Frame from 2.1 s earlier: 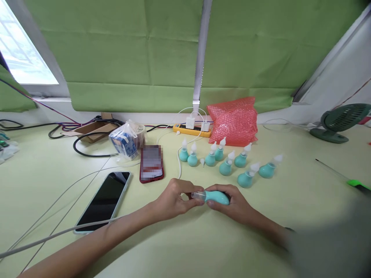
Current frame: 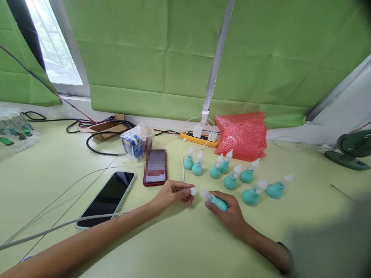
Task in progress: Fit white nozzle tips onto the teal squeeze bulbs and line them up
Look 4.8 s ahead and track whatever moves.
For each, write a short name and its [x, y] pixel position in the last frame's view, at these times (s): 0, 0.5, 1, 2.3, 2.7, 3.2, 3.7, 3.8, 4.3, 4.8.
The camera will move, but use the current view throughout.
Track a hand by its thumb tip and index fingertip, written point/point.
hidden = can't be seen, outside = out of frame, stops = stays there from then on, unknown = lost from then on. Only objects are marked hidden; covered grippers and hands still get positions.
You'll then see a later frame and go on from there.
teal squeeze bulb with clear neck: [219, 203] [214, 206] [213, 207] [198, 184] [206, 196] [206, 213] [194, 190] [192, 189] [195, 192] [208, 204]
white nozzle tip: [193, 191] [195, 197] [197, 198] [209, 177] [216, 189] [212, 183] hidden hidden hidden hidden
left hand: [195, 192]/[198, 190] [196, 195]/[199, 196] [197, 197]/[200, 199] [205, 182]/[209, 174] [211, 199]/[210, 196] [216, 212]/[213, 207] [202, 187]/[201, 183] [203, 188]/[201, 183] [205, 191]/[205, 185] [206, 193]/[210, 188]
right hand: [207, 204]/[204, 201] [204, 207]/[201, 203] [203, 208]/[200, 204] [204, 187]/[208, 176] [210, 190]/[217, 201] [211, 177]/[216, 192] [205, 184]/[207, 183] [208, 185]/[208, 182] [206, 193]/[208, 197] [207, 196]/[204, 196]

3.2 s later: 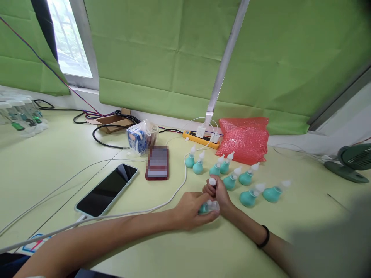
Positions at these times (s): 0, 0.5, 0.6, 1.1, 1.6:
teal squeeze bulb with clear neck: [205, 208] [195, 186] [193, 185] [196, 189] [207, 200]
left hand: [215, 207]/[212, 203] [203, 183]/[202, 181] [204, 184]/[202, 180] [205, 188]/[205, 182] [207, 189]/[211, 186]
right hand: [212, 175]/[215, 190] [205, 182]/[207, 181] [209, 182]/[209, 180] [206, 190]/[208, 194] [207, 193]/[204, 193]

